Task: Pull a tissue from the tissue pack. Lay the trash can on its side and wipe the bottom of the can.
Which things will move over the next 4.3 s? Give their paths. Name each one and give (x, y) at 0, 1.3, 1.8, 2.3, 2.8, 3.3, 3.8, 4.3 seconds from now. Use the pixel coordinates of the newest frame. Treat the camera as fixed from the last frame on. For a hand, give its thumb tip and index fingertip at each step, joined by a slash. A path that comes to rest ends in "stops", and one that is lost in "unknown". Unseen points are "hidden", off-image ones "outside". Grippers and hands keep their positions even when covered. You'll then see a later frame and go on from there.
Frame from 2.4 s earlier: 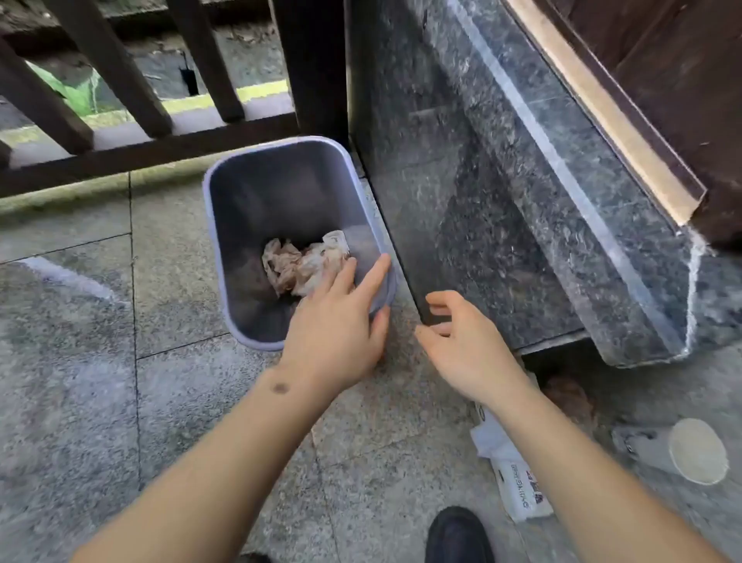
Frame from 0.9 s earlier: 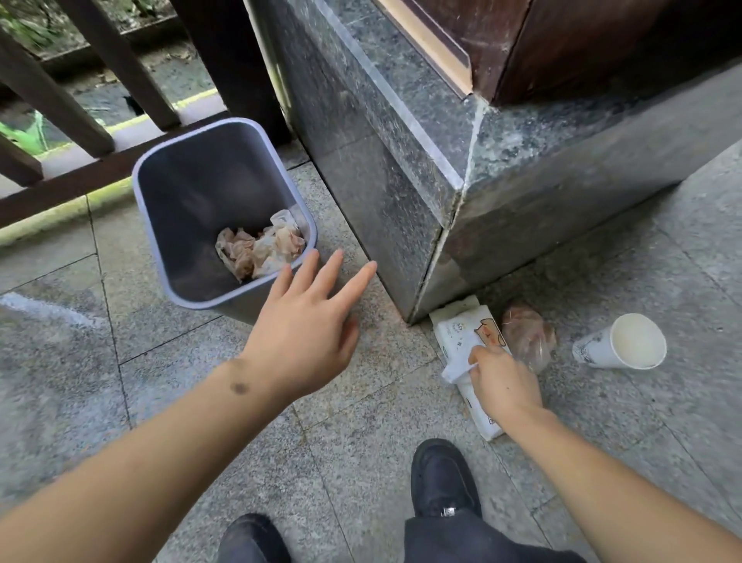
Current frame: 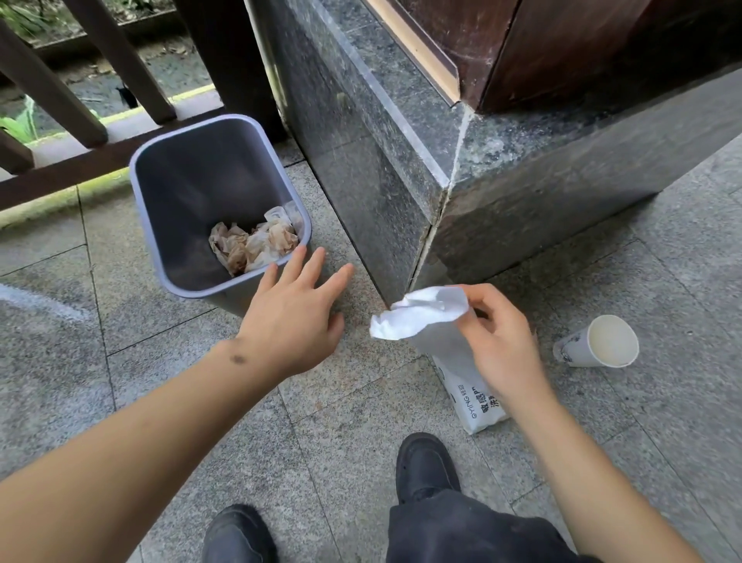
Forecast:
grey plastic trash can: (220, 211) (201, 252) (221, 370) (226, 385) (199, 369) (200, 355) (238, 393) (229, 385)
white tissue: (423, 318) (346, 360) (271, 215) (299, 196) (295, 138) (282, 218) (317, 307) (304, 318)
left hand: (340, 310)/(349, 258) (231, 252)/(240, 222) (136, 312)/(139, 287) (41, 291)/(34, 236) outside outside (116, 331)/(118, 299) (115, 315)/(116, 285)
right hand: (452, 307)/(443, 300) (353, 334)/(338, 327) (293, 227)/(301, 240) (319, 195)/(356, 236) (319, 139)/(358, 190) (328, 221)/(325, 217) (337, 308)/(341, 308) (323, 338)/(316, 305)

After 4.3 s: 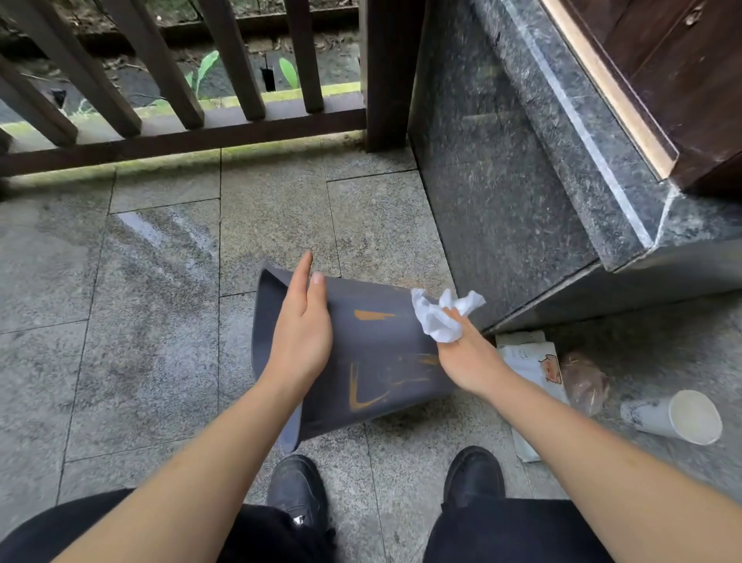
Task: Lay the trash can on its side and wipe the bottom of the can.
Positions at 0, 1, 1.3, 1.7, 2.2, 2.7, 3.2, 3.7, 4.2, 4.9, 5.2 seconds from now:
grey plastic trash can: (354, 352) (351, 352) (360, 347) (346, 355) (363, 343) (353, 352) (352, 358) (363, 336) (358, 350) stops
white tissue: (442, 315) (433, 313) (342, 345) (411, 320) (326, 359) (440, 308) (440, 332) (333, 366) (422, 373) (347, 359) (445, 383)
left hand: (315, 274)/(309, 249) (313, 269)/(309, 241) (314, 268)/(308, 243) (294, 268)/(292, 249) (294, 269)/(290, 249) (317, 273)/(316, 248) (311, 268)/(300, 251) (327, 267)/(319, 252) (317, 284)/(312, 255) (344, 289)/(329, 267) (345, 288)/(332, 262)
right hand: (442, 336)/(436, 305) (439, 338)/(434, 285) (356, 374)/(340, 297) (425, 352)/(417, 292) (351, 393)/(324, 320) (447, 331)/(441, 294) (449, 350)/(446, 333) (337, 368)/(320, 302) (441, 400)/(436, 343) (353, 389)/(347, 319) (461, 402)/(452, 366)

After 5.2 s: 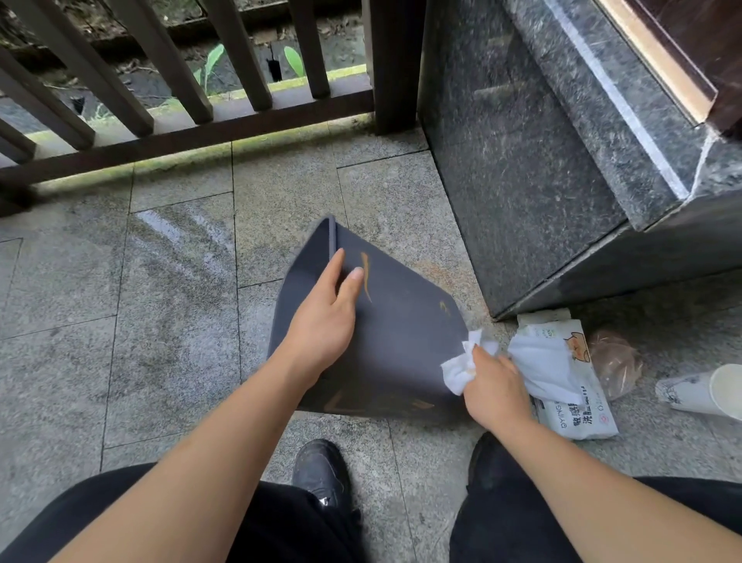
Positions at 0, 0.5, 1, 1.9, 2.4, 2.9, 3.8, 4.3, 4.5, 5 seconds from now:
grey plastic trash can: (371, 331) (377, 328) (372, 337) (373, 343) (374, 344) (369, 346) (378, 348) stops
white tissue: (464, 363) (358, 334) (456, 381) (455, 370) (374, 330) (438, 342) (376, 323) (464, 345) (411, 314) (463, 346)
left hand: (356, 267)/(342, 243) (353, 271)/(344, 244) (352, 278)/(349, 247) (362, 265)/(356, 243) (349, 262)/(348, 252) (346, 266)/(346, 251) (359, 268)/(359, 254) (359, 275)/(363, 259) (356, 271)/(360, 255) (363, 275)/(366, 255)
right hand: (481, 382)/(471, 347) (357, 351)/(349, 284) (468, 400)/(468, 369) (455, 391)/(460, 358) (386, 351)/(369, 301) (436, 362)/(434, 336) (382, 346)/(365, 301) (453, 353)/(446, 356) (407, 338)/(398, 303) (455, 361)/(451, 346)

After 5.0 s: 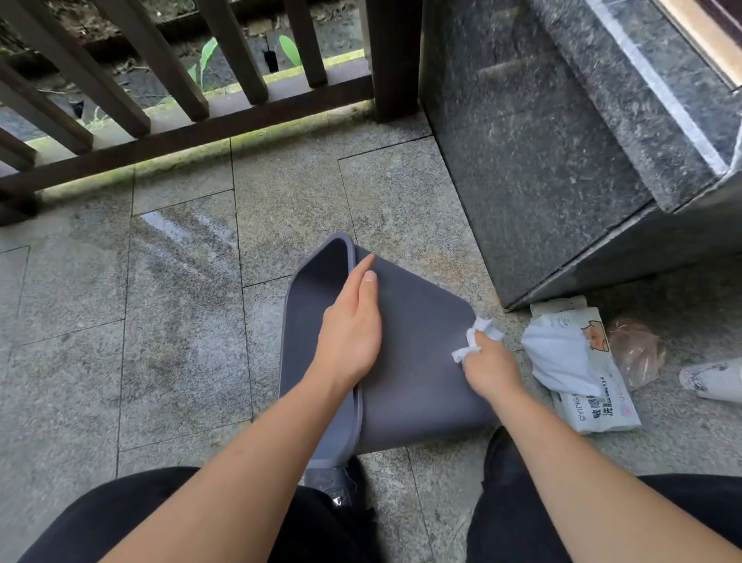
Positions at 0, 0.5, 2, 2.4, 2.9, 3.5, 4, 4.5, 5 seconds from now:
grey plastic trash can: (385, 352) (384, 357) (381, 304) (362, 321) (359, 321) (357, 336) (351, 346) (356, 334) (359, 340)
white tissue: (475, 339) (385, 295) (437, 262) (405, 276) (383, 311) (396, 311) (390, 300) (381, 310) (463, 309)
left hand: (366, 271)/(370, 250) (362, 257)/(349, 236) (403, 256)/(393, 196) (380, 233)/(369, 210) (368, 268)/(345, 199) (384, 234)/(358, 180) (345, 266)/(347, 212) (333, 263)/(327, 222) (353, 277)/(330, 232)
right hand: (467, 355)/(462, 340) (392, 326)/(370, 280) (440, 290)/(438, 239) (410, 305)/(400, 260) (386, 351)/(372, 299) (393, 342)/(391, 288) (389, 331)/(379, 282) (381, 353)/(374, 292) (462, 339)/(459, 295)

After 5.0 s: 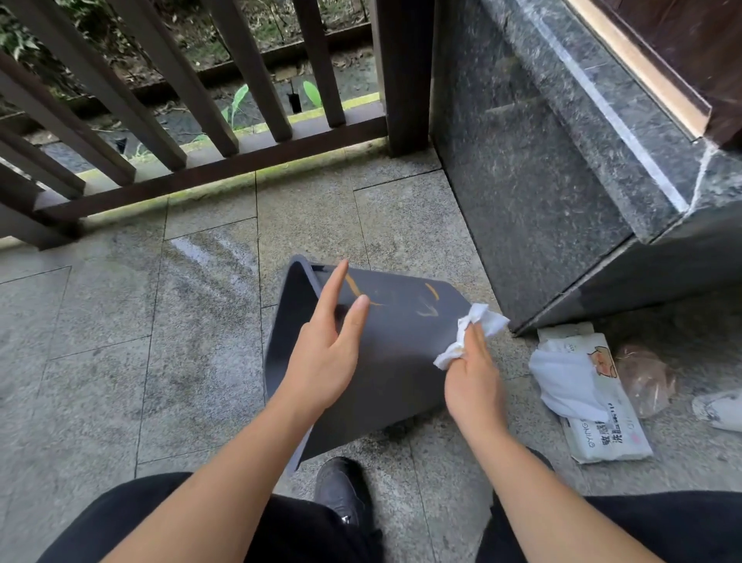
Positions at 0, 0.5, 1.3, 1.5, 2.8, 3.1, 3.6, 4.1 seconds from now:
white tissue: (467, 331) (425, 333) (418, 347) (448, 345) (461, 332) (358, 311) (436, 320) (471, 330)
left hand: (364, 296)/(345, 257) (333, 293)/(303, 254) (317, 312)/(306, 280) (292, 317)/(285, 282) (348, 296)/(324, 263) (343, 296)/(325, 270) (345, 296)/(311, 260) (328, 299)/(310, 268)
right hand: (466, 359)/(464, 317) (432, 366)/(432, 317) (419, 382)/(422, 329) (441, 374)/(448, 331) (457, 349)/(452, 318) (366, 352)/(341, 300) (439, 339)/(426, 310) (469, 346)/(460, 328)

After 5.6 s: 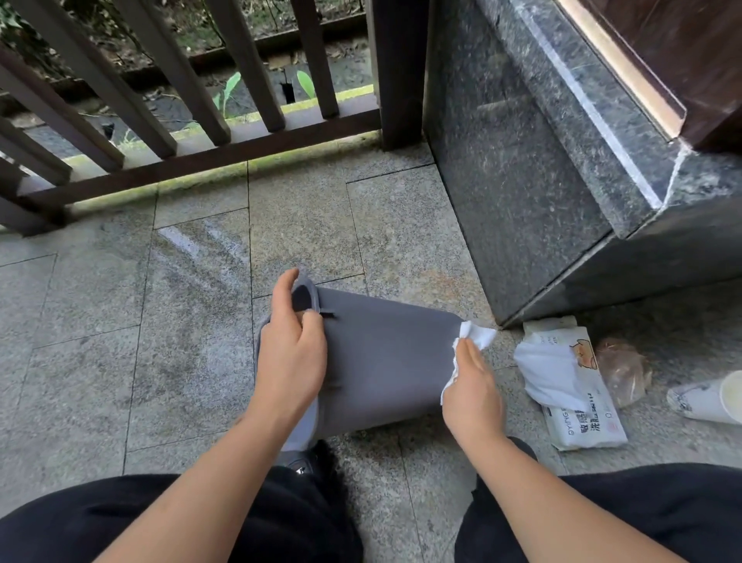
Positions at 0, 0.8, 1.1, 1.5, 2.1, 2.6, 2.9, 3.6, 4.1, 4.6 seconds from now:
grey plastic trash can: (365, 358) (362, 361) (357, 363) (367, 364) (351, 377) (367, 362) (367, 341) (361, 356) (359, 345) (362, 342)
white tissue: (464, 351) (385, 320) (455, 337) (328, 319) (430, 349) (456, 308) (460, 303) (455, 315) (449, 357) (414, 351)
left hand: (307, 308)/(298, 267) (317, 295)/(308, 269) (301, 302)/(296, 276) (309, 304)/(297, 275) (276, 294)/(289, 301) (317, 292)/(328, 269) (326, 295)/(333, 260) (293, 287)/(275, 289) (332, 317)/(320, 277) (326, 290)/(320, 271)
right hand: (464, 376)/(462, 335) (398, 365)/(383, 304) (454, 370)/(461, 316) (332, 378)/(318, 316) (434, 388)/(429, 331) (456, 314)/(445, 315) (472, 322)/(464, 300) (451, 339)/(436, 306) (453, 366)/(439, 340) (422, 381)/(414, 333)

